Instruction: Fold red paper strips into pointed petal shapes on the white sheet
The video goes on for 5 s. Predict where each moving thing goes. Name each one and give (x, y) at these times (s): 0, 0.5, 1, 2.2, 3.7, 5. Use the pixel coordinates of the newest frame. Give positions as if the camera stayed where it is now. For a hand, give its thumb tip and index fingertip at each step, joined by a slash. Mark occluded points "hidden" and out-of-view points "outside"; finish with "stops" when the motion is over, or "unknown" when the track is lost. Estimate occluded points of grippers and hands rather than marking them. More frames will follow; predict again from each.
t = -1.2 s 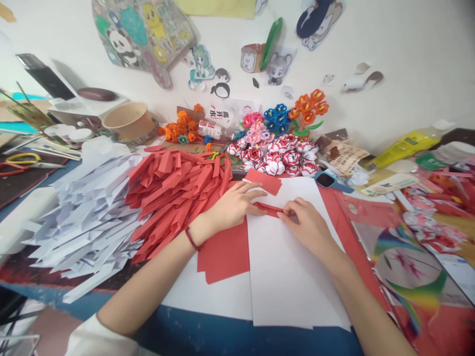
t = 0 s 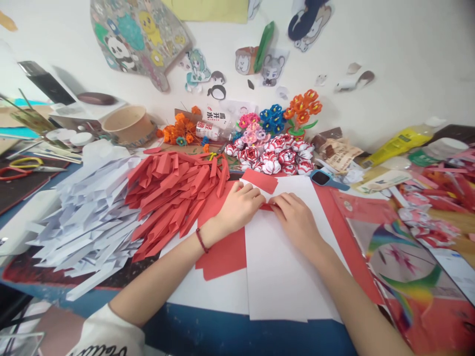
small red paper rectangle: (260, 180) (260, 180) (260, 180) (260, 180) (262, 196) (259, 198)
left hand: (262, 201)/(261, 203) (255, 207)/(255, 208) (260, 206)/(258, 212) (221, 178)/(223, 176) (252, 205)/(253, 207) (260, 216)/(267, 205)
right hand: (276, 206)/(270, 207) (277, 211)/(270, 212) (277, 209)/(271, 214) (282, 200)/(284, 208) (280, 201)/(274, 198) (275, 202)/(270, 203)

